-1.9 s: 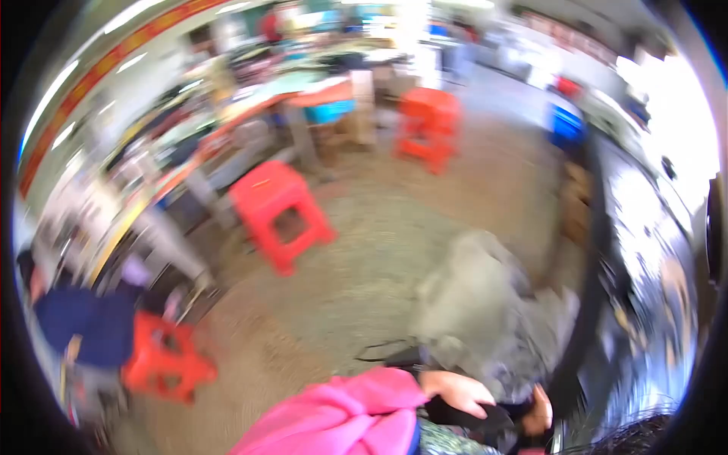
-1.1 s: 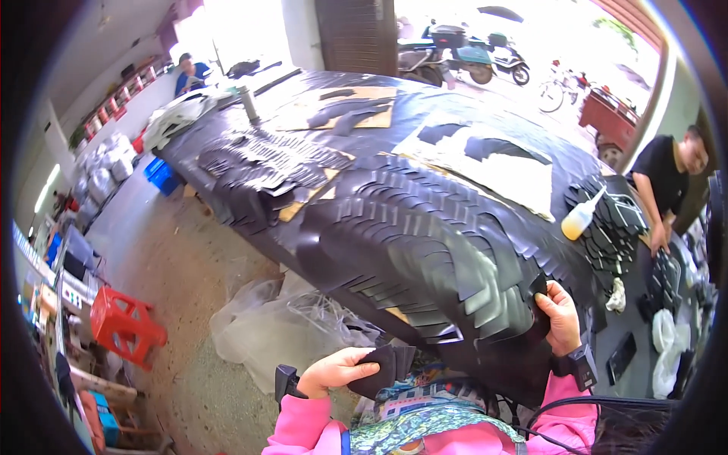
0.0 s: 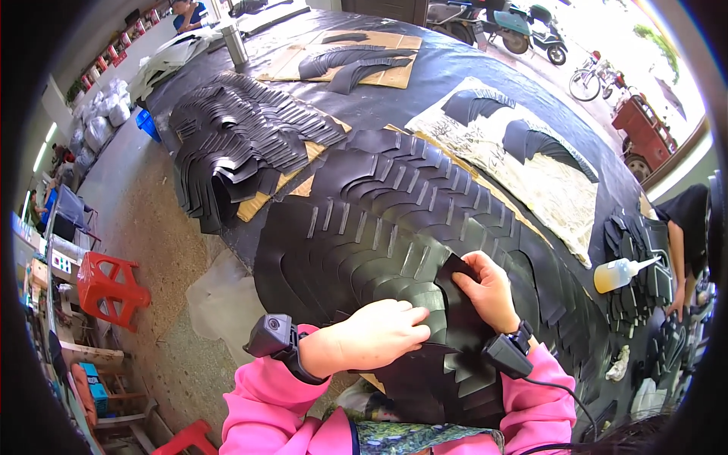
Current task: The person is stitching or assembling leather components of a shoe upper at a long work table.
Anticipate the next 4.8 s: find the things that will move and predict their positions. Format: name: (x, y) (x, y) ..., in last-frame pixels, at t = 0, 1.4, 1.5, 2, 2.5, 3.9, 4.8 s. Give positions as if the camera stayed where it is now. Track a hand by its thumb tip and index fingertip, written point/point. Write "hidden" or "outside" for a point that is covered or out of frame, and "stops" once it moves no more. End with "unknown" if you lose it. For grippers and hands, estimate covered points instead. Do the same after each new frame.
small bunch of black leather pieces: (392, 350) (395, 340) (395, 340) (420, 336) (470, 315) (488, 328) (486, 325)
left hand: (412, 348)/(410, 338) (417, 329)/(419, 318) (417, 329)/(419, 316) (412, 331)/(415, 319) (472, 321)/(483, 296) (475, 332)/(477, 320) (478, 327)/(479, 312)
right hand: (454, 276)/(457, 265) (455, 269)/(464, 267) (454, 268)/(463, 266) (448, 275)/(448, 253) (468, 351)/(495, 314) (505, 279)/(506, 271) (507, 271)/(515, 268)

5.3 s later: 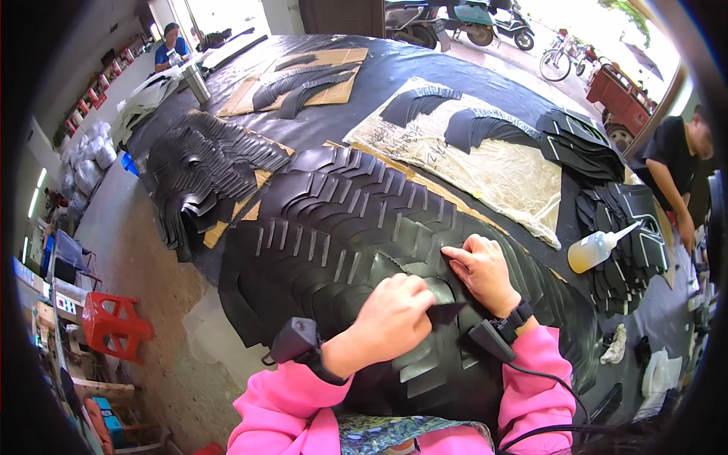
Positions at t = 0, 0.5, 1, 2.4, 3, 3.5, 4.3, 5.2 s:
small bunch of black leather pieces: (438, 315) (399, 293) (391, 312) (426, 308) (429, 304) (435, 300) (442, 296) (438, 310)
left hand: (418, 319)/(423, 307) (386, 293)/(406, 276) (405, 321)/(413, 300) (412, 309)/(414, 301) (412, 305)/(416, 295) (418, 302)/(420, 291) (433, 301)/(432, 288) (439, 287)/(445, 281)
right hand: (454, 263)/(447, 253) (405, 336)/(411, 298) (391, 354)/(401, 316) (447, 266)/(449, 251) (446, 266)/(449, 253) (450, 257)/(459, 255) (448, 252)/(456, 248) (427, 319)/(440, 287)

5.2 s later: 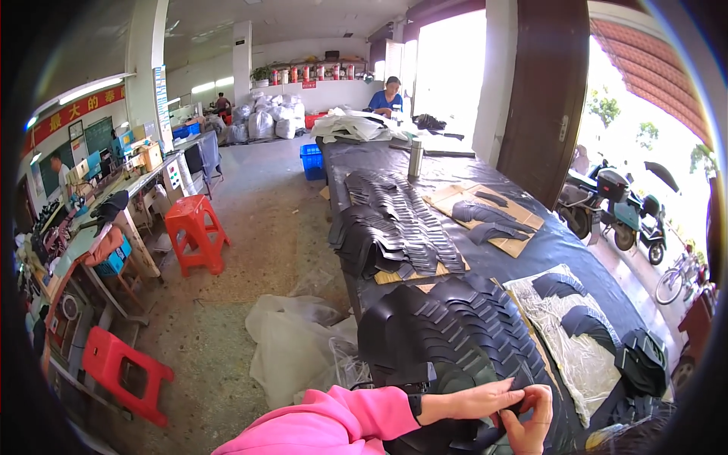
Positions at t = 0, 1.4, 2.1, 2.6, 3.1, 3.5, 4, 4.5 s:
small bunch of black leather pieces: (510, 407) (469, 376) (483, 401) (484, 401) (448, 384) (449, 384) (450, 378) (468, 366)
curved black leather piece: hidden (579, 416) (511, 399) (510, 399) (509, 402) (509, 403) (507, 398) hidden
left hand: (522, 392)/(519, 397) (461, 376)/(481, 361) (479, 397)/(482, 395) (481, 397)/(482, 393) (479, 403)/(482, 396) (481, 404)/(483, 397) (483, 399)/(486, 393) (467, 350)/(478, 343)
right hand: (502, 408)/(525, 389) (591, 388)/(599, 366) (514, 389)/(519, 384) (514, 388)/(520, 385) (516, 383)/(523, 388) (517, 380)/(523, 386) (517, 384)/(515, 369) (458, 402)/(482, 365)

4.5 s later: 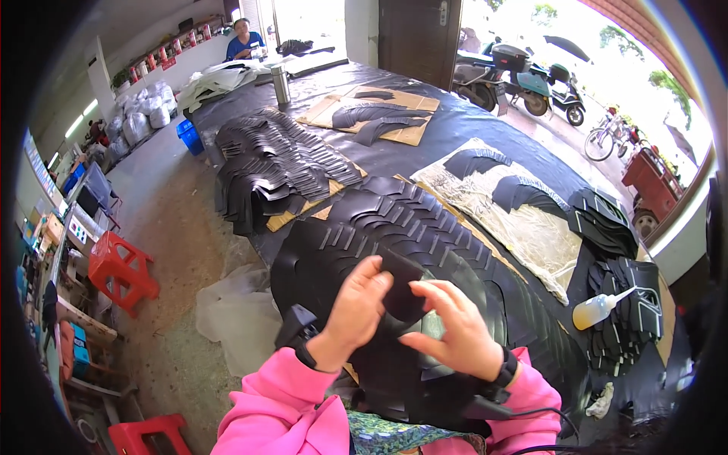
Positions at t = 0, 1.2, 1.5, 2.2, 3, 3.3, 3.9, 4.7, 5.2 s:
small bunch of black leather pieces: (398, 293) (424, 304) (427, 305) (425, 308) (423, 306) hidden hidden hidden hidden
left hand: (388, 276)/(398, 263) (383, 317)/(386, 314) (388, 319)/(389, 314) (393, 325)/(394, 316) (397, 308)/(408, 290) (403, 299)/(415, 282) (406, 286)/(408, 271) (376, 337)/(378, 320) (331, 330)/(329, 316)
right hand: (403, 341)/(414, 289) (421, 287)/(421, 280) (423, 287)/(425, 280) (425, 283)/(434, 286) (418, 280)/(428, 280) (420, 279)/(430, 278) (556, 441)/(558, 438) outside (587, 432)/(587, 428)

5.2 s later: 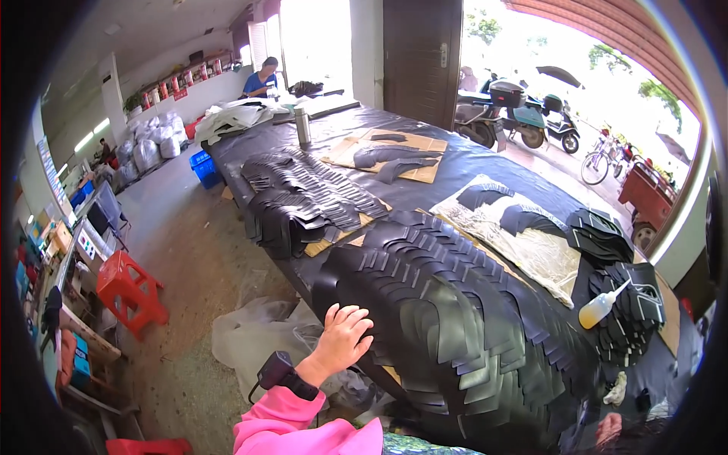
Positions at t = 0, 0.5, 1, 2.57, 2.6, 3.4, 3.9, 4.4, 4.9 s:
fanned stack of curved black leather pieces: (529, 218) (529, 218) (529, 218) (543, 208) (543, 208) (524, 295) (438, 348) (420, 341) (406, 333)
left hand: (371, 339)/(369, 326) (358, 324)/(359, 315) (383, 304)/(386, 295) (416, 299)/(416, 278) (420, 296)/(420, 275) (440, 326)/(472, 312) (372, 325)/(439, 305) (402, 328)/(437, 313) (418, 363)/(429, 321)
right hand: (607, 416)/(606, 413) (574, 295)/(571, 300) (544, 254)/(550, 261) (555, 190)/(554, 186) (556, 189)/(556, 184) (587, 278)/(551, 242) (490, 368)/(479, 348) (434, 400)/(441, 366) (434, 375)/(432, 362)

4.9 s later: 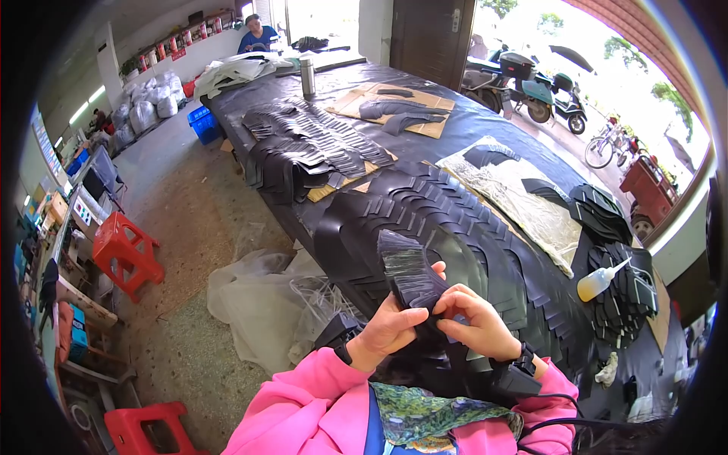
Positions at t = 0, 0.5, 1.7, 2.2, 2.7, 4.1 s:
fanned stack of curved black leather pieces: (413, 280) (423, 284) (418, 297) (425, 301) (433, 316) (306, 267)
left hand: (425, 312)/(436, 270) (438, 320)/(444, 270) (429, 348)/(440, 290) (422, 346)/(445, 290) (443, 360)/(448, 303) (291, 253)/(308, 238)
right hand: (438, 328)/(437, 314) (446, 323)/(449, 324) (432, 359)/(439, 337) (433, 357)/(443, 335) (434, 363)/(443, 350) outside

